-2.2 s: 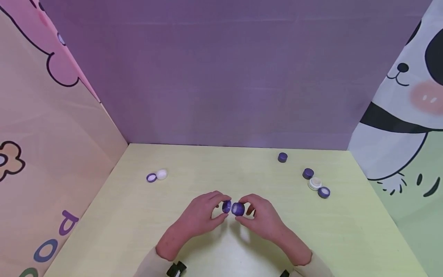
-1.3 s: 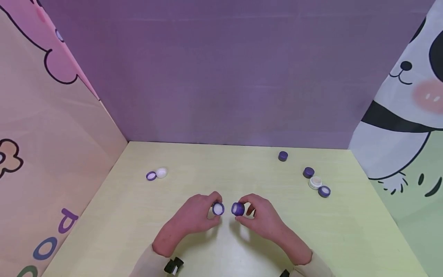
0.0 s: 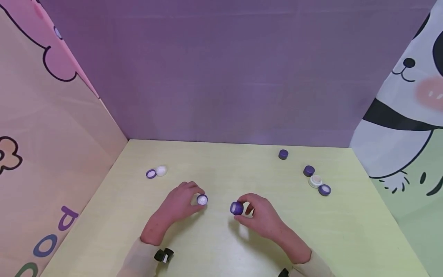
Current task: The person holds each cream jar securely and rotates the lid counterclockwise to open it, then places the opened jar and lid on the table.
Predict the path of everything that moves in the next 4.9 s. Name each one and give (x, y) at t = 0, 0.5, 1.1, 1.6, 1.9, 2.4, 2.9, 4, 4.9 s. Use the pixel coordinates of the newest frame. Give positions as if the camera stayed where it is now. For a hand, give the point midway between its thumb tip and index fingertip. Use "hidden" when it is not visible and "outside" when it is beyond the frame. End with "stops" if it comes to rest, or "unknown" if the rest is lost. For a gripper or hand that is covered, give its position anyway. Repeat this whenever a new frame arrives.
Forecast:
purple jar lid with white liner: (202, 199) (191, 194) (173, 186) (160, 182) (154, 180) (155, 178) (156, 178) (157, 179) hidden
small purple cream jar: (237, 208) (236, 208) (238, 207) (238, 208) (238, 207) (239, 208) (237, 208) (238, 211) (252, 204)
left hand: (198, 200) (187, 195) (170, 187) (157, 182) (152, 178) (152, 177) (153, 177) (154, 176) (178, 178)
right hand: (230, 209) (230, 209) (231, 208) (231, 209) (232, 209) (231, 209) (231, 210) (232, 212) (245, 204)

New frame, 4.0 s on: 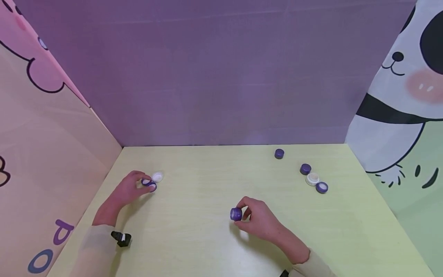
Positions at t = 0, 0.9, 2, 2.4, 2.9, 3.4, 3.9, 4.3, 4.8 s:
small purple cream jar: (236, 214) (250, 207) (297, 193) (307, 189) (312, 189) stops
left hand: (149, 183) (173, 184) (196, 209) (195, 214) (193, 215) (191, 218) stops
right hand: (230, 215) (242, 207) (288, 191) (298, 188) (303, 189) stops

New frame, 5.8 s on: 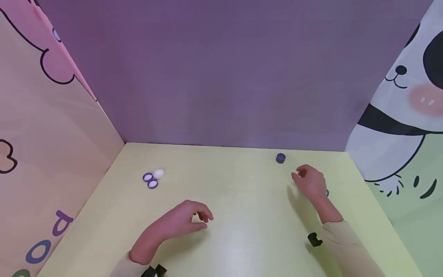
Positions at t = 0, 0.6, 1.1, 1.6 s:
left hand: (203, 221) (217, 216) (221, 211) (217, 214)
right hand: (287, 171) (279, 162) (274, 163) (274, 162)

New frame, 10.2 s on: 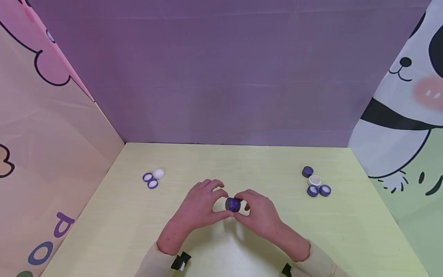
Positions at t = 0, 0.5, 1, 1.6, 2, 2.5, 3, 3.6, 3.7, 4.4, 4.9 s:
purple jar lid with white liner: (229, 204) (229, 205) (230, 205) (228, 204) (224, 201) (220, 202) (210, 197) (187, 195) (182, 194) (164, 188) (162, 185)
left hand: (223, 204) (224, 203) (225, 205) (222, 204) (219, 201) (215, 201) (206, 196) (184, 196) (179, 195) (162, 189) (159, 185)
right hand: (226, 206) (226, 205) (226, 206) (226, 206) (228, 207) (229, 209) (227, 211) (229, 212) stops

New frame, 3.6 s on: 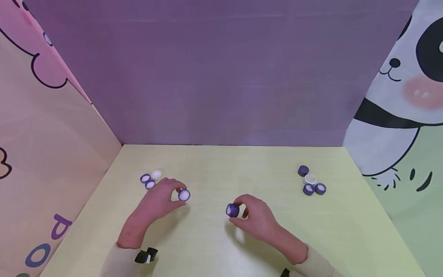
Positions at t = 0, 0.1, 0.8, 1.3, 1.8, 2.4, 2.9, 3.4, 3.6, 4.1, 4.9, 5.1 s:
purple jar lid with white liner: (184, 195) (179, 194) (162, 189) (160, 186) (159, 183) stops
small purple cream jar: (233, 210) (232, 210) (234, 212) (235, 213) (236, 213) (236, 214) (237, 214) (237, 214) (237, 214) (237, 215) (251, 210) (257, 209)
left hand: (181, 196) (176, 196) (160, 189) (156, 186) (156, 183) (157, 182) (157, 183) (158, 182) (158, 182) (154, 181) (158, 183) (161, 185)
right hand: (227, 211) (227, 211) (228, 213) (229, 213) (229, 214) (229, 215) (230, 215) (230, 215) (230, 215) (230, 216) (242, 210) (248, 209)

